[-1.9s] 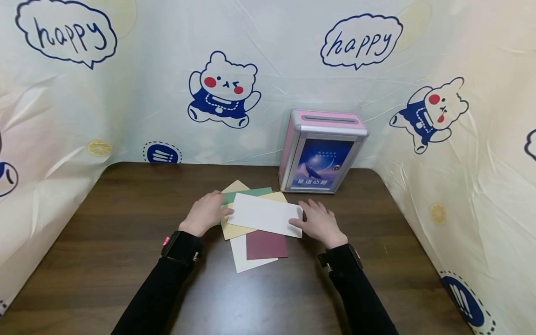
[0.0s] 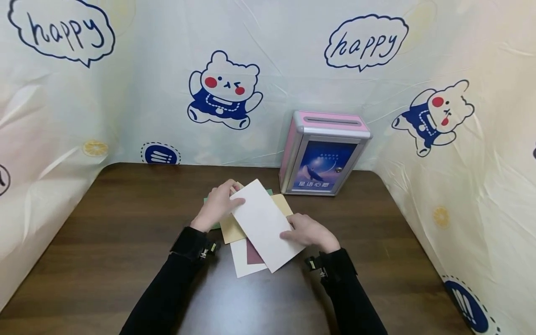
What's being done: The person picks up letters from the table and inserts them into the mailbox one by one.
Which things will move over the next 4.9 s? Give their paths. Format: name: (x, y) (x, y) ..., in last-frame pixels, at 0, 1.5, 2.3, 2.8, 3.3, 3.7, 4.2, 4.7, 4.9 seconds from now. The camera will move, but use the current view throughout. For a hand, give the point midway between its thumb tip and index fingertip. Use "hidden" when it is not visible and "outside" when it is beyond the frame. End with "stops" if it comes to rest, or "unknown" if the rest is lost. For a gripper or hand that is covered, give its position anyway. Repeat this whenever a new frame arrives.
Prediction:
white envelope: (266, 224) (292, 191) (346, 166) (362, 132) (366, 109) (362, 103) (353, 107) (347, 113) (342, 117)
left hand: (239, 196) (278, 192) (334, 198) (356, 152) (360, 103) (358, 89) (343, 96) (334, 106) (328, 112)
right hand: (281, 234) (288, 194) (346, 142) (356, 117) (352, 104) (355, 108) (378, 92) (368, 105) (361, 109)

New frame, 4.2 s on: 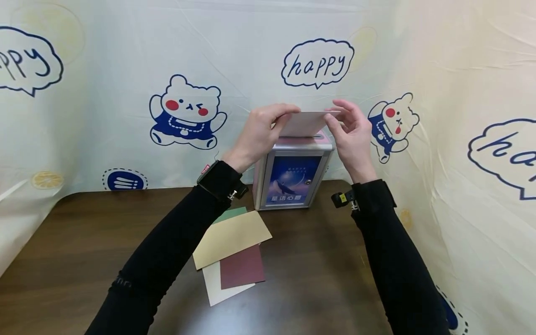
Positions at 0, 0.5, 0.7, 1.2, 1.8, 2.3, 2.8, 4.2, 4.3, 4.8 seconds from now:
white envelope: (306, 122) (303, 128) (300, 131) hidden hidden hidden hidden hidden hidden hidden
pale yellow envelope: (232, 238) (232, 238) (232, 238) (232, 238) (232, 238) (232, 238) (232, 238) (202, 236) (203, 237) (203, 244)
left hand: (296, 112) (291, 122) (287, 127) (285, 135) (264, 142) (214, 191) (198, 226) (191, 239) (191, 239) (194, 228)
right hand: (327, 107) (321, 119) (317, 123) (311, 127) (306, 133) (269, 181) (232, 233) (232, 234) (232, 235) (234, 239)

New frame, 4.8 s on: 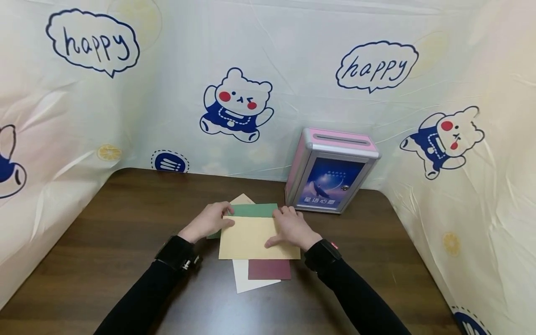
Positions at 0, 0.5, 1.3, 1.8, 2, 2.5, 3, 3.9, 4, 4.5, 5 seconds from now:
pale yellow envelope: (260, 237) (263, 221) (266, 198) (277, 199) (285, 203) (305, 194) (344, 169) (363, 122) (363, 122) (357, 122) (349, 131)
left hand: (231, 217) (235, 198) (237, 189) (260, 192) (269, 204) (277, 219) (319, 191) (351, 110) (353, 109) (352, 108) (341, 122)
right hand: (267, 234) (278, 219) (283, 207) (282, 211) (288, 204) (309, 175) (346, 147) (361, 129) (362, 128) (381, 112) (372, 123)

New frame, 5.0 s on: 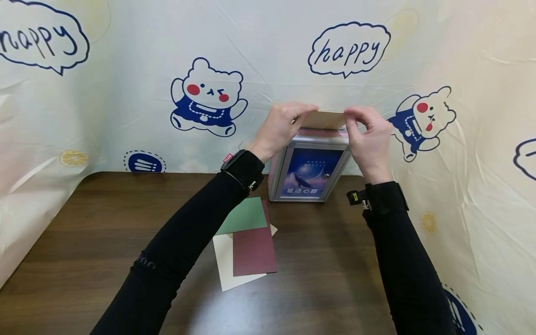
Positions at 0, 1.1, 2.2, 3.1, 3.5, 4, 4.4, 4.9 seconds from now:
green envelope: (238, 217) (238, 217) (238, 217) (220, 219) (219, 220) (220, 221) (221, 219) (227, 211)
left hand: (314, 112) (292, 131) (209, 210) (200, 221) (196, 219) (194, 212) (193, 202) (201, 199)
right hand: (346, 111) (329, 131) (244, 195) (237, 216) (238, 218) (241, 221) (242, 219) (246, 212)

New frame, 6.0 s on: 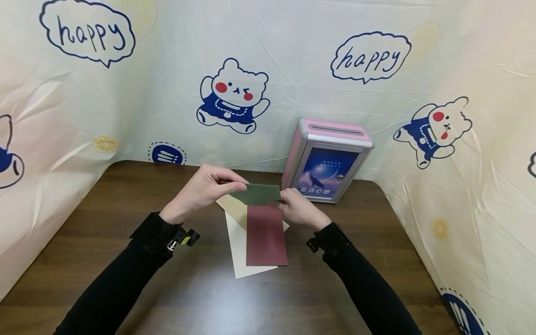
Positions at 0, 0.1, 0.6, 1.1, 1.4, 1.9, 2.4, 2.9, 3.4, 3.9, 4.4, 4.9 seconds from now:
green envelope: (256, 195) (260, 193) (263, 195) (279, 183) (301, 170) (347, 131) (357, 114) (358, 110) (351, 117) (343, 125) hidden hidden
left hand: (243, 188) (244, 193) (249, 211) (265, 210) (289, 198) (343, 133) (351, 103) (355, 93) (342, 104) (333, 119) (324, 125) (280, 144)
right hand: (265, 206) (265, 201) (267, 185) (286, 167) (307, 153) (344, 126) (358, 119) (360, 120) (378, 98) (357, 117) (351, 127) (329, 139)

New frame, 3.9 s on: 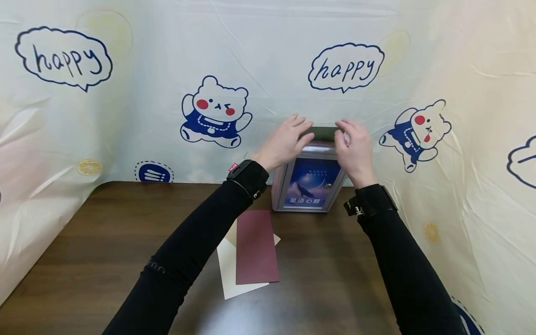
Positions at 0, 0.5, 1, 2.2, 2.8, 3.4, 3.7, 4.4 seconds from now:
maroon envelope: (255, 245) (255, 245) (255, 245) (253, 246) (255, 251) (254, 229) (254, 223) (264, 212)
left hand: (312, 128) (304, 134) (263, 155) (239, 217) (240, 219) (244, 194) (244, 186) (250, 197)
right hand: (336, 125) (332, 134) (308, 148) (264, 249) (264, 255) (261, 252) (257, 254) (264, 234)

